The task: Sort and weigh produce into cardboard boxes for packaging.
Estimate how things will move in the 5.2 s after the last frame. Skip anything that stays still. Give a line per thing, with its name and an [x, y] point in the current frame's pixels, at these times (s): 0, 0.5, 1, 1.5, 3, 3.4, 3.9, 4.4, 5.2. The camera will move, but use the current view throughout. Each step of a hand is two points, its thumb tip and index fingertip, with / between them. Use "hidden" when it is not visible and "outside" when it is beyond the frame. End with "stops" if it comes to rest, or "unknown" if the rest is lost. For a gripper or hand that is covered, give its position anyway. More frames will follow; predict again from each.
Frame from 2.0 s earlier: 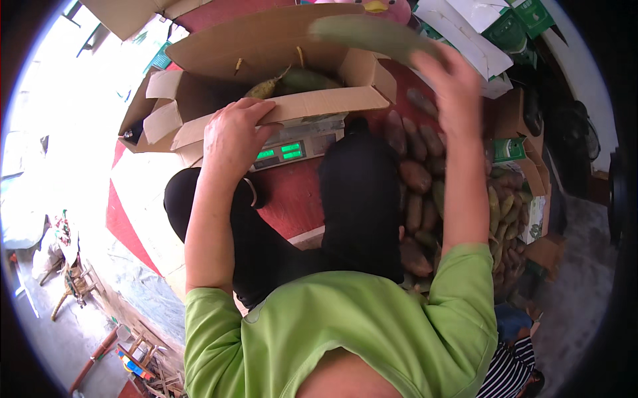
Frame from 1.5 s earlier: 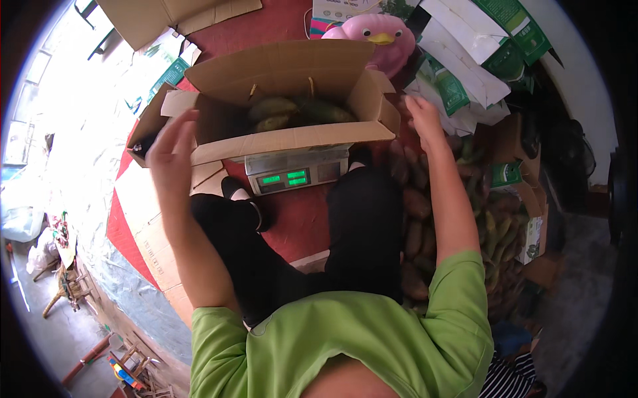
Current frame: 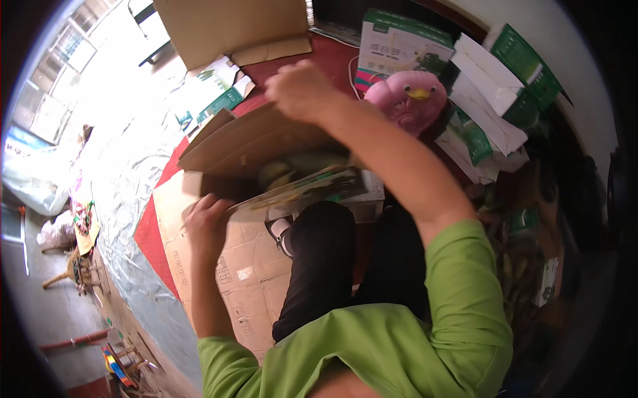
cardboard produce box with brown flaps: [279, 169] [195, 283] [205, 305] [202, 306] hidden hidden hidden hidden hidden
green and white carton with green flaps: [526, 65] [526, 65] [526, 65] [526, 65] [523, 57] [527, 28] [390, 42] [339, 136] [343, 156]
left hand: [230, 212]/[228, 210] [175, 320]/[174, 318] [188, 341]/[187, 337] [265, 271]/[257, 254] [379, 145]/[385, 140] [348, 143]/[352, 137] [254, 115]/[253, 105] [303, 150]/[295, 135] [304, 172]/[305, 167]
right hand: [280, 102]/[280, 101] [200, 251]/[200, 245] [196, 266]/[203, 255] [377, 155]/[374, 151] [541, 69]/[536, 71] [547, 35]/[543, 35] [445, 109]/[450, 80] [403, 169]/[399, 153] [421, 268]/[424, 264]

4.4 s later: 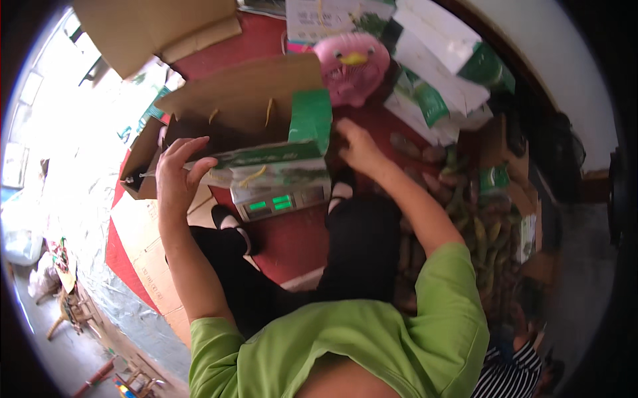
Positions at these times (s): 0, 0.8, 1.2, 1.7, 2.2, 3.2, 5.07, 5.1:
green and white carton with green flaps: [249, 129] [275, 145] [272, 138] [272, 134] [272, 140] [284, 125] [275, 145] [275, 147]
smooth green radish: hidden hidden hidden hidden hidden [448, 282] [418, 193] [417, 183]
left hand: [212, 154]/[203, 139] [225, 174]/[226, 167] [224, 172]/[225, 165] [220, 170]/[220, 164] [223, 174]/[224, 167] [234, 181]/[234, 173] [235, 182]/[239, 176] [235, 183]/[239, 177]
right hand: [341, 147]/[333, 130] [385, 243]/[387, 239] [390, 287]/[396, 277] [426, 288]/[429, 282] [423, 273]/[426, 263] [238, 127]/[235, 123] [413, 208]/[418, 201] [412, 201]/[418, 192]

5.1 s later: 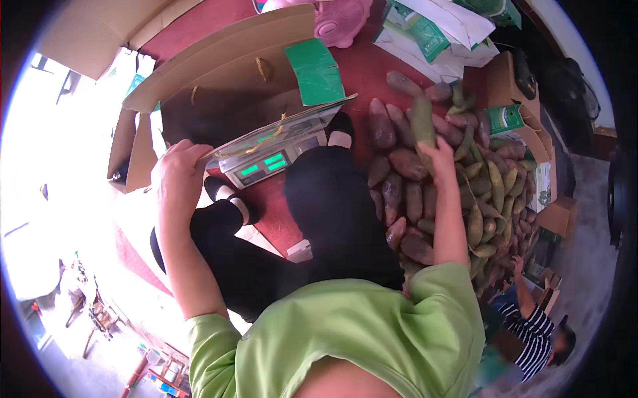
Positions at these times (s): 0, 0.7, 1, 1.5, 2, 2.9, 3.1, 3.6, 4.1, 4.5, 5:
green and white carton with green flaps: [241, 104] [229, 99] [239, 107] [252, 98] [252, 99] [240, 106] [237, 107] [238, 107] [244, 103] [248, 106] [231, 110]
smooth green radish: [423, 124] [222, 109] hidden hidden hidden hidden hidden hidden hidden hidden hidden
tapered pale green radish: hidden hidden hidden [431, 212] [430, 201] [387, 89] [261, 78] hidden hidden hidden hidden
left hand: [204, 157]/[207, 149] [203, 159]/[210, 154] [199, 160]/[207, 152] [201, 152]/[200, 143] [198, 152]/[196, 147] [205, 157]/[210, 150] [207, 156]/[211, 148] [203, 153]/[209, 146] [199, 152]/[202, 141] [201, 155]/[208, 144] [222, 162]/[234, 141]
right hand: [420, 146]/[425, 134] [257, 105]/[250, 90] [258, 89]/[252, 66] [432, 149]/[436, 139] [423, 214]/[440, 207] [416, 128]/[422, 91] [341, 83]/[329, 42] [344, 68]/[345, 43] [425, 201]/[432, 190] [420, 231]/[429, 213] [422, 222]/[433, 203]

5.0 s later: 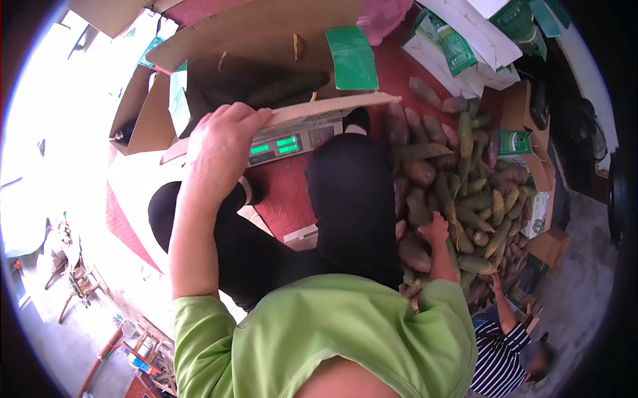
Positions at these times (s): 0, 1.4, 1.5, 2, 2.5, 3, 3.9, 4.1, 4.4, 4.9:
green and white carton with green flaps: [269, 80] [281, 79] [287, 76] [277, 72] [275, 72] [271, 78] [295, 83] [291, 79] [292, 78] [276, 74]
green radish with yellowish tip: [421, 152] [413, 151] [418, 153] [412, 157] [422, 130] [361, 12] hidden hidden hidden hidden
left hand: [249, 131]/[265, 112] [246, 125]/[261, 109] [246, 125]/[261, 109] [249, 136]/[259, 117] [256, 134]/[265, 116] [256, 129]/[266, 114] [244, 117]/[251, 101] [238, 117]/[244, 100] [242, 118]/[244, 101] [247, 127]/[249, 114]
right hand: [421, 229]/[434, 212] [427, 139]/[433, 138] [427, 148]/[431, 151] [417, 147]/[426, 154] [417, 128]/[431, 119] [371, 18]/outside [397, 172]/[401, 162] [410, 197]/[410, 194] [448, 216]/[444, 216] [455, 198]/[459, 209]

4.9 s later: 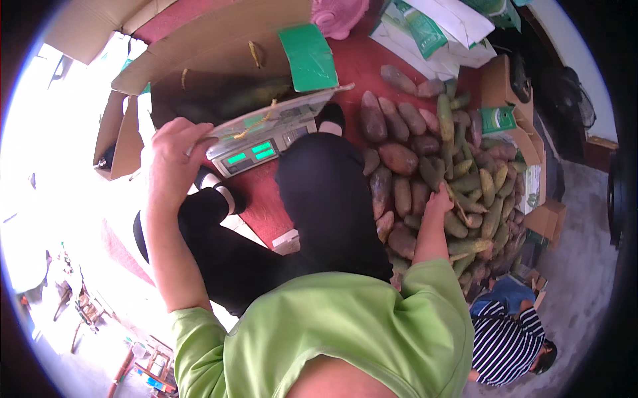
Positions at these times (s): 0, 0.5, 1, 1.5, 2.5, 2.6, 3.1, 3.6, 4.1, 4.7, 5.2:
green and white carton with green flaps: [229, 85] [227, 90] [229, 88] [234, 87] [233, 85] [228, 85] [224, 88] [216, 95] [226, 94] [245, 87] [247, 80]
green radish with long root: [432, 174] [439, 141] [276, 22] [259, 81] [259, 81] [259, 81] [259, 81] hidden hidden hidden hidden
thick green radish: [442, 239] [442, 239] [442, 239] [442, 239] [442, 239] [431, 229] [404, 105] [195, 82] [219, 122] stops
left hand: [208, 142]/[209, 129] [209, 146]/[213, 129] [212, 147]/[214, 132] [201, 140]/[206, 123] [200, 149]/[199, 138] [202, 154]/[202, 143] [207, 172]/[202, 158] [210, 167]/[204, 152] [204, 153]/[205, 132] [184, 133]/[191, 117] [169, 127]/[175, 115]
right hand: [441, 183]/[447, 193] [447, 141]/[462, 136] [283, 27]/outside [350, 50]/[352, 20] [426, 248]/[439, 236] [426, 247]/[439, 234] [423, 161]/[441, 135] [255, 77]/[244, 62] [243, 64]/[240, 40] [416, 212]/[419, 204] [435, 214]/[439, 207]

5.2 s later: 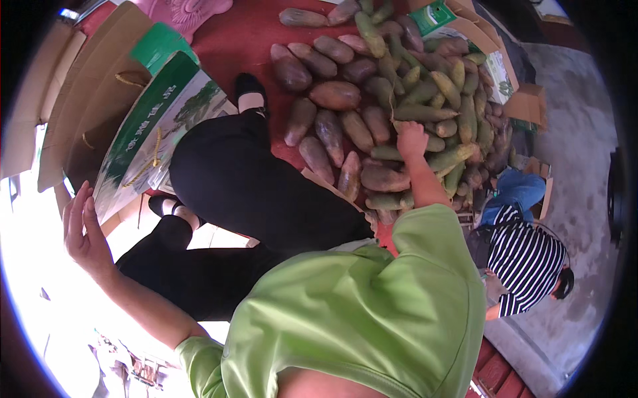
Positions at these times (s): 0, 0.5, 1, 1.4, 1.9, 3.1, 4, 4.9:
green and white carton with green flaps: [125, 114] [119, 126] [117, 137] [109, 139] [114, 138] [128, 121] [129, 135] [105, 144]
large yellow-green radish: [429, 142] [429, 142] [434, 131] [384, 59] [51, 140] hidden hidden [115, 146]
left hand: [86, 200]/[85, 187] [95, 187]/[89, 179] [97, 194]/[90, 187] [109, 205]/[104, 205] [114, 200]/[106, 186] [105, 191]/[97, 181] [100, 178]/[92, 175] [39, 231]/[41, 218]
right hand: [402, 137]/[404, 128] [404, 142]/[401, 131] [412, 127]/[415, 112] [417, 60]/[422, 52] [89, 66]/[94, 32] [353, 152]/[353, 147] [386, 156]/[377, 144] [348, 101]/[347, 95]

